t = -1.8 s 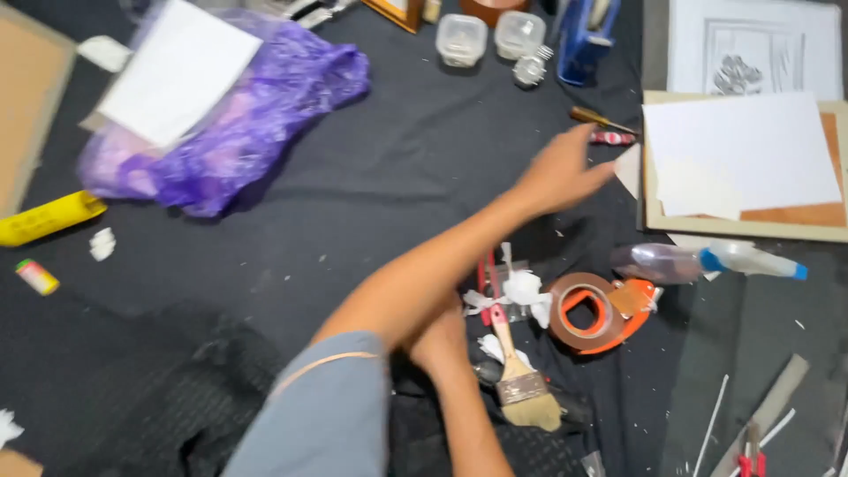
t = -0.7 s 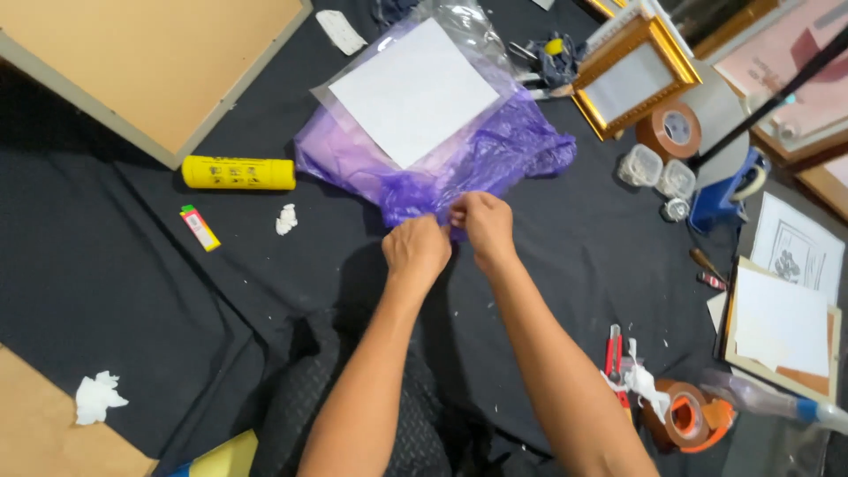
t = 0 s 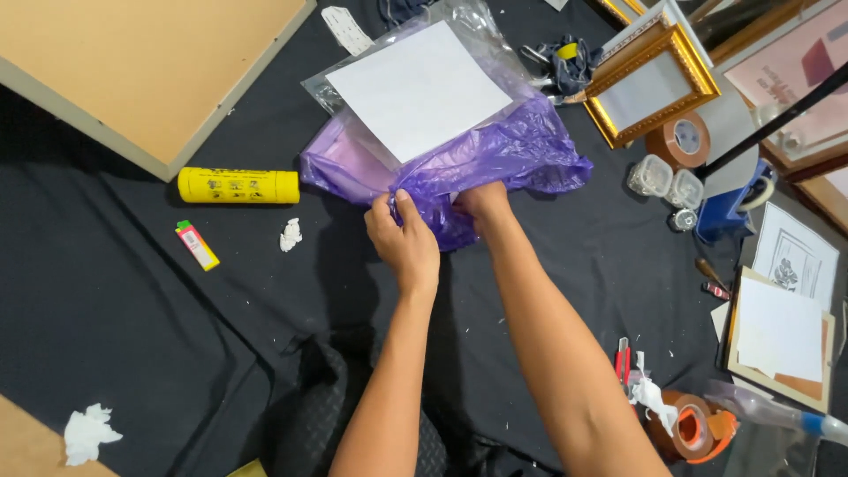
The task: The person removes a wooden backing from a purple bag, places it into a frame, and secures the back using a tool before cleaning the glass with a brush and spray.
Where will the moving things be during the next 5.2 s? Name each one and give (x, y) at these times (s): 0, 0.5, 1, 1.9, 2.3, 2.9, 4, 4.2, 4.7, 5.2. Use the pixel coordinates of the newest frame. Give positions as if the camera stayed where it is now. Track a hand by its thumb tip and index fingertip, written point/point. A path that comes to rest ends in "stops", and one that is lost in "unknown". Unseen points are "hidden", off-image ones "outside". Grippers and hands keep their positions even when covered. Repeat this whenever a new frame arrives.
purple plastic bag: (450, 162) (468, 138) (517, 127) (489, 215) (445, 248) (378, 229) (376, 245) stops
small picture frame with plywood backing: hidden hidden (538, 181) (532, 412) (624, 405) (552, 333) (572, 370) (548, 356) (565, 353) (561, 346)
red utility knife: (623, 364) (623, 364) (623, 364) (623, 364) (623, 364) (623, 364) (623, 364) (623, 364) (637, 364) (650, 359)
white sheet in clear plastic sleeve: (419, 90) (416, 76) (406, 59) (385, 76) stops
left hand: (399, 195)/(398, 201) (423, 188)/(371, 199) (438, 193)/(409, 201) (348, 188)/(344, 187) (308, 221)/(244, 211) (447, 260)/(389, 228) (537, 356)/(500, 338) (502, 376)/(467, 349) (515, 372)/(486, 362) (521, 321)/(505, 324)
right hand: (460, 178)/(458, 178) (476, 165)/(471, 166) (536, 173)/(526, 174) (616, 384)/(606, 377) (697, 454)/(665, 417) (615, 376)/(602, 363) (655, 458)/(644, 444) (654, 463)/(649, 439) (630, 387)/(636, 374) (634, 374)/(651, 372)

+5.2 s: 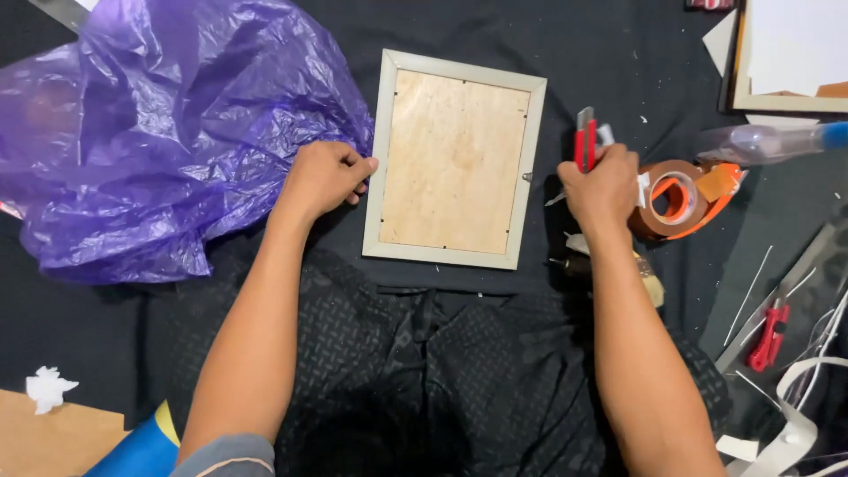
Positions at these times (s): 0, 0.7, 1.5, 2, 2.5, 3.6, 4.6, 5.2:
red utility knife: (586, 146) (581, 154) (590, 141) (570, 139) (545, 167) (504, 166) (561, 178) (548, 193)
left hand: (371, 162)/(364, 172) (394, 191)/(373, 194) (381, 201)/(359, 197) (365, 188)/(349, 179) (353, 186)/(337, 184) (399, 182)/(363, 162) (409, 182)/(379, 175) (376, 161)/(358, 171)
right hand: (569, 171)/(594, 161) (633, 210)/(631, 205) (557, 183)/(578, 156) (562, 166)/(580, 159) (516, 187)/(535, 198) (493, 184)/(500, 157) (572, 214)/(579, 189) (787, 436)/(778, 416)

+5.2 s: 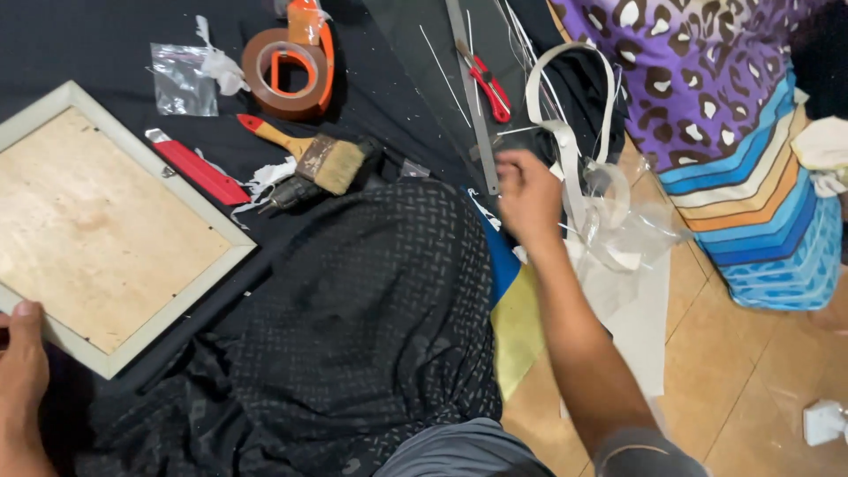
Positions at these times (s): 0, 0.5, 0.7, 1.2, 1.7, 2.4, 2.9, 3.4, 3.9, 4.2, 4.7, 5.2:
small white tissue wad: hidden hidden hidden hidden (407, 110) (167, 248) (127, 299) (176, 263) (113, 278) (57, 309) (41, 305) (35, 274)
left hand: (26, 301)/(27, 324) (34, 309)/(38, 318) (28, 316)/(25, 335) outside (21, 352)/(1, 356) (42, 337)/(18, 340) (26, 348)/(1, 349) (26, 350)/(0, 351) (11, 334)/(7, 335) (18, 335)/(11, 339) (7, 340)/(1, 344) (10, 333)/(5, 334)
right hand: (503, 170)/(491, 162) (519, 237)/(513, 233) (498, 228)/(492, 217) (510, 195)/(509, 192) (419, 128)/(414, 98) (170, 268)/(169, 268) (133, 316)/(122, 314) (171, 273)/(172, 268) (114, 287)/(114, 284) (74, 305)/(74, 302) (66, 309)/(51, 306) (56, 277)/(53, 275)

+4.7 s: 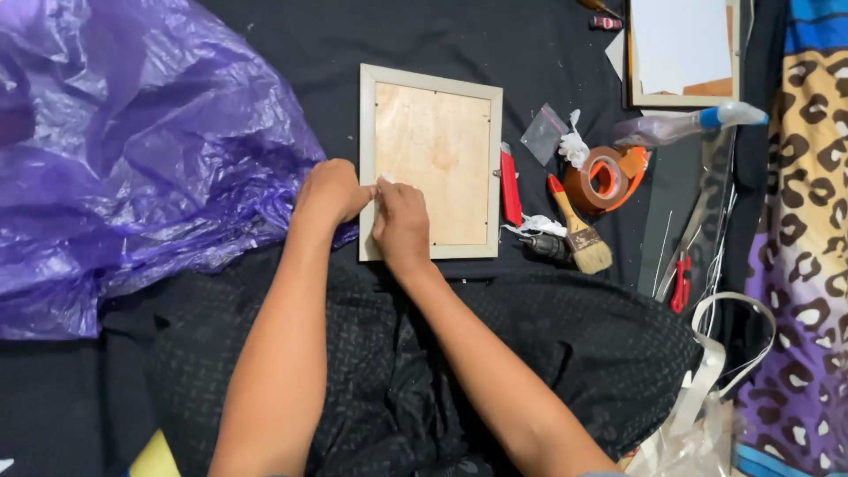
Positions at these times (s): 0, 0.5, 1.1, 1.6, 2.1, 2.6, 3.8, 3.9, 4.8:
small picture frame with plywood backing: (432, 164) (431, 163) (430, 166) (430, 166) (433, 169) (430, 164) (466, 142) (482, 120) (496, 128)
small white tissue wad: (383, 183) (391, 162) hidden hidden (400, 90) (416, 171) hidden hidden (538, 176)
left hand: (374, 192)/(349, 186) (372, 188)/(350, 181) (373, 188)/(352, 175) (372, 189)/(354, 172) (375, 190)/(358, 174) (373, 185)/(352, 171) (403, 148)/(395, 163) (422, 158)/(400, 166) (522, 242)/(445, 126)
right hand: (391, 197)/(387, 188) (399, 174)/(397, 170) (405, 150)/(403, 149) (412, 122)/(408, 126) (386, 105)/(387, 107) (436, 175)/(435, 181) (546, 155)/(540, 118) (561, 154)/(567, 95) (530, 205)/(536, 134)

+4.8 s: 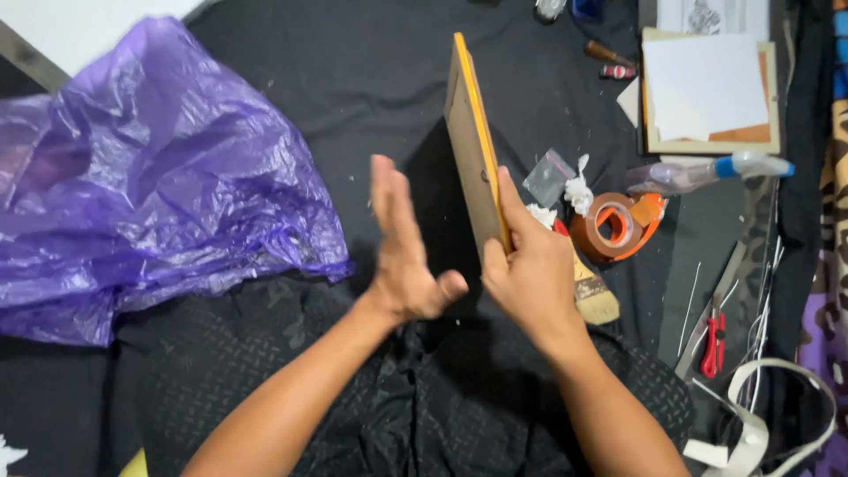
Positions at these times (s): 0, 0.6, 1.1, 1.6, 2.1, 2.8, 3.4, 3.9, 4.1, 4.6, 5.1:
small picture frame with plywood backing: (477, 166) (485, 165) (418, 193) (420, 210) stops
red utility knife: (506, 213) (506, 213) (506, 213) (513, 201) (543, 166) (417, 171) (424, 160) (424, 163) (398, 177) (381, 165) (371, 162)
left hand: (473, 278)/(402, 164) (488, 255)/(457, 180) (361, 170)/(351, 175) (362, 198)/(346, 217) (414, 214)/(398, 168) (409, 248)/(403, 176) (423, 247)/(401, 175) (397, 200)/(372, 164) (373, 185)/(333, 179) (368, 197)/(345, 192) (366, 197)/(344, 192)
right hand: (497, 241)/(499, 173) (515, 212)/(527, 154) (493, 209)/(493, 187) (502, 219)/(511, 218) (541, 184)/(542, 167) (422, 175)/(426, 156) (430, 157)/(432, 150) (411, 178)/(427, 153) (402, 191)/(401, 157) (395, 176)/(380, 154) (380, 176)/(371, 156)

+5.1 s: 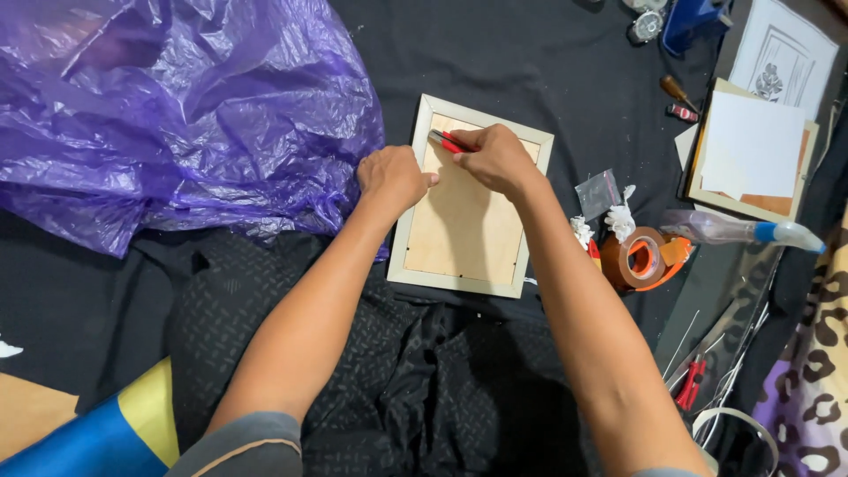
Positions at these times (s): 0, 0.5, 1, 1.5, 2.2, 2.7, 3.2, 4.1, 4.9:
small picture frame with plywood backing: (470, 199) (476, 195) (477, 196) (477, 204) (476, 198) (476, 183) stops
red utility knife: (450, 143) (470, 271) (434, 254) (425, 258) (541, 239) (509, 255) (481, 251) (531, 249) (472, 275)
left hand: (432, 176)/(408, 165) (426, 224)/(396, 205) (430, 234)/(395, 211) (426, 232)/(397, 207) (422, 243)/(393, 229) (458, 286)/(465, 250) (461, 279)/(462, 251) (462, 276)/(463, 256) (475, 245)/(480, 214)
right hand: (455, 160)/(449, 137) (471, 279)/(474, 256) (440, 266)/(440, 245) (431, 269)/(431, 250) (533, 255)/(531, 246) (519, 254)/(514, 247) (489, 248)/(484, 244) (540, 262)/(529, 249) (490, 256)/(477, 259)

